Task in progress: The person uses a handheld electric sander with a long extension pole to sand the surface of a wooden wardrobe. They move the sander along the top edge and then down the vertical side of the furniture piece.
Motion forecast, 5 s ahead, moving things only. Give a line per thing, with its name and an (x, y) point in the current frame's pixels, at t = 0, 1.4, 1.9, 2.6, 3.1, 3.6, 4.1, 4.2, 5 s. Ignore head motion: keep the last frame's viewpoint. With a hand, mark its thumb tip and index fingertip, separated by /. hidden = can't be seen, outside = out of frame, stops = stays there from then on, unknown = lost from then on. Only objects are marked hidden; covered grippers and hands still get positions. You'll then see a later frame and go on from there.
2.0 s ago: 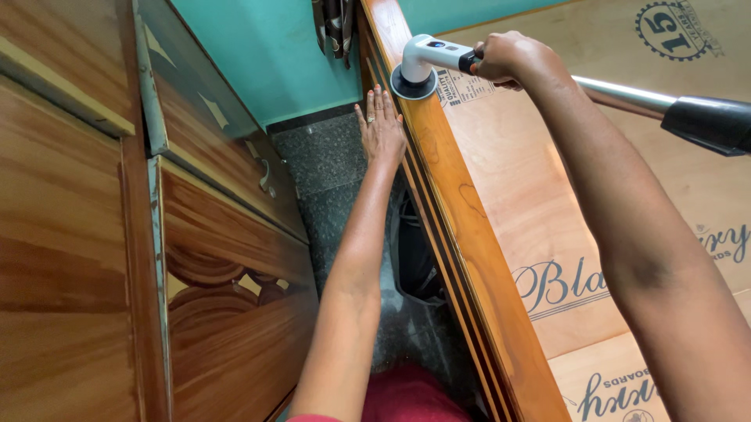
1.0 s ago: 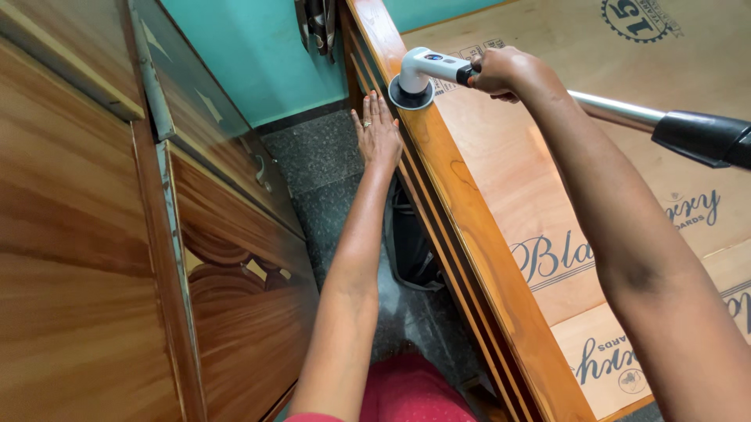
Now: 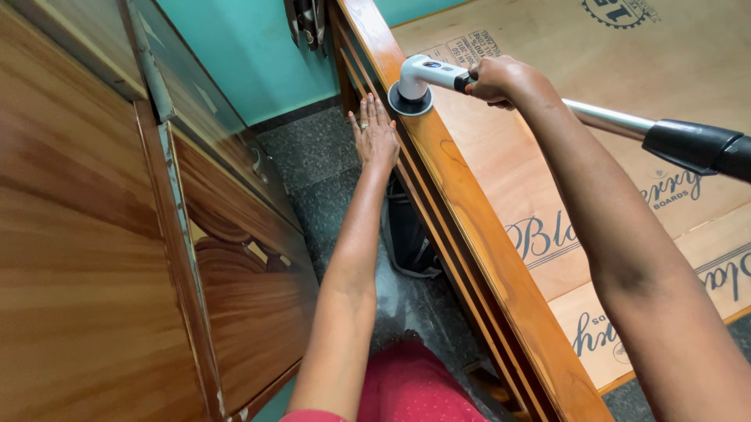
white electric sander with metal extension pole: (459, 79) (495, 133) (511, 157) (525, 193) (538, 217) (553, 244) (554, 256) (561, 259) (574, 295)
left hand: (393, 122)/(375, 98) (412, 179)/(390, 156) (418, 203)/(396, 179) (426, 219)/(405, 192) (432, 241)/(409, 215) (438, 274)/(411, 250) (442, 287)/(414, 263) (442, 289)/(414, 265) (450, 313)/(425, 285)
right hand: (470, 89)/(472, 85) (510, 144)/(508, 134) (528, 171)/(524, 160) (544, 207)/(538, 193) (556, 234)/(549, 217) (576, 259)/(569, 248) (576, 273)/(567, 257) (578, 275)/(573, 261) (597, 314)/(588, 291)

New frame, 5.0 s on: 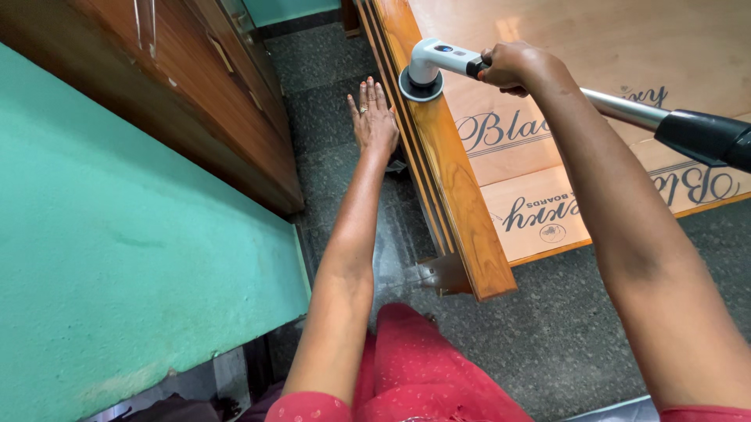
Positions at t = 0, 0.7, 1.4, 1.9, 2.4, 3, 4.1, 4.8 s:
white electric sander with metal extension pole: (472, 64) (491, 95) (510, 126) (511, 159) (513, 181) (543, 210) (557, 254) (560, 268)
left hand: (391, 108)/(375, 83) (399, 144)/(379, 121) (417, 164)/(395, 141) (423, 181)/(405, 155) (425, 191)/(408, 163) (446, 204)/(430, 176) (448, 230)/(430, 202) (448, 237)/(431, 208)
right hand: (484, 75)/(486, 68) (505, 107)/(506, 102) (524, 139)/(523, 129) (524, 175)/(523, 159) (526, 199)/(527, 185) (560, 231)/(556, 205) (577, 277)/(573, 248) (582, 293)/(576, 265)

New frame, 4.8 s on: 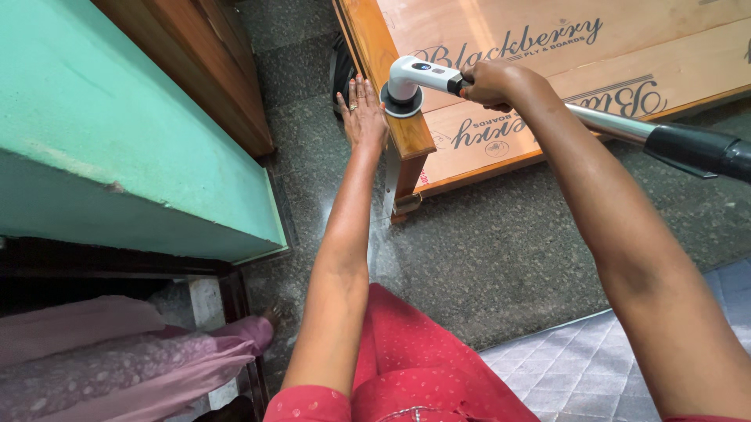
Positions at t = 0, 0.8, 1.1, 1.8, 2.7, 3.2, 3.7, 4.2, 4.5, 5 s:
white electric sander with metal extension pole: (452, 81) (450, 114) (454, 137) (479, 174) (482, 175) (463, 187) (463, 189) (468, 177) (469, 173) (460, 157)
left hand: (382, 104)/(364, 80) (374, 115)/(356, 91) (373, 127)/(355, 101) (385, 138)/(370, 112) (353, 140)/(337, 120) (338, 152)/(321, 134) (350, 123)/(335, 108) (356, 123)/(342, 111) (359, 117)/(346, 105) (354, 100)/(337, 93)
right hand: (468, 94)/(467, 81) (463, 126)/(463, 108) (465, 151)/(467, 130) (492, 191)/(488, 162) (497, 190)/(491, 163) (473, 197)/(471, 179) (477, 193)/(465, 186) (481, 181)/(467, 174) (482, 176)/(468, 170) (472, 160)/(459, 155)

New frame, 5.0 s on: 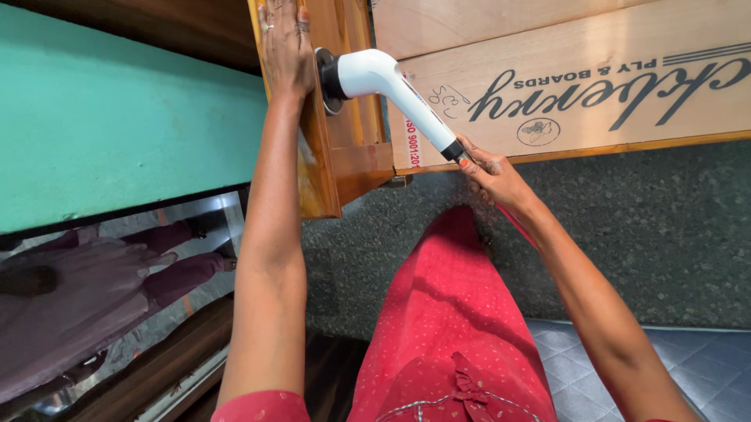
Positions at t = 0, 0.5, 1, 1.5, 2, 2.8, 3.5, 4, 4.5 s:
white electric sander with metal extension pole: (451, 147) (443, 96) (436, 52) (437, 33) (436, 5) outside outside outside outside
left hand: (302, 10)/outside outside outside outside outside outside stops
right hand: (460, 164)/(457, 136) (452, 107)/(452, 85) (447, 62)/(443, 45) (448, 40)/(444, 29) (448, 10)/(441, 4) outside outside outside outside

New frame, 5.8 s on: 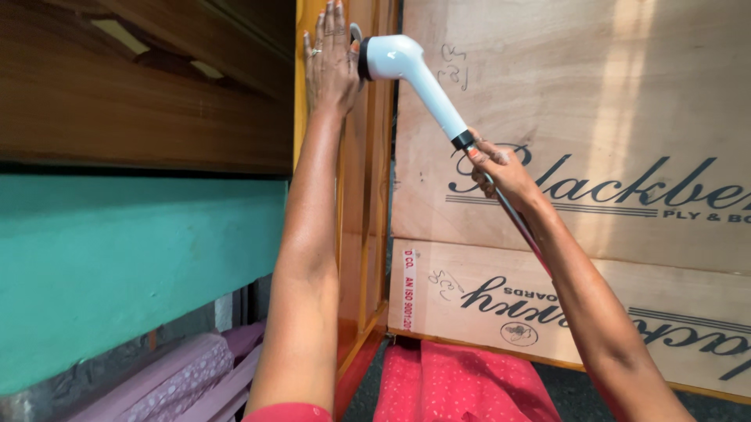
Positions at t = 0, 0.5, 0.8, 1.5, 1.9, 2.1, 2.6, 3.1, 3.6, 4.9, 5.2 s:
white electric sander with metal extension pole: (461, 137) (461, 126) (462, 113) (465, 106) (464, 101) (464, 90) (467, 77) (468, 67) (468, 54) (473, 19) (474, 6)
left hand: (354, 40)/(336, 4) (354, 41)/(336, 5) (354, 34)/outside (354, 34)/outside (352, 34)/outside (351, 35)/outside (349, 41)/outside (354, 35)/outside (351, 37)/outside (366, 4)/outside outside
right hand: (469, 152)/(464, 134) (469, 138)/(467, 121) (471, 128)/(470, 113) (474, 118)/(468, 109) (472, 113)/(470, 101) (472, 103)/(469, 93) (473, 90)/(473, 80) (475, 79)/(475, 66) (476, 65)/(471, 58) (483, 30)/(481, 16) (483, 18)/(483, 4)

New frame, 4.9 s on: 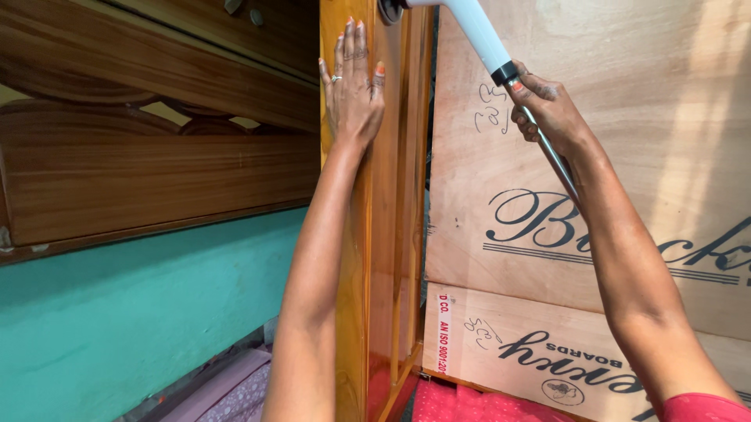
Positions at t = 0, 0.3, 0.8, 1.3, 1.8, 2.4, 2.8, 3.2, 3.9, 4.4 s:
white electric sander with metal extension pole: (503, 70) (505, 57) (507, 38) (504, 8) outside outside outside outside outside outside
left hand: (383, 65)/(361, 25) (379, 45)/(354, 6) (374, 22)/outside (388, 20)/outside (383, 4)/outside (381, 5)/outside outside outside outside outside
right hand: (514, 87)/(514, 63) (514, 74)/(517, 50) (516, 54)/(518, 32) (514, 21)/(516, 2) outside outside outside outside outside outside

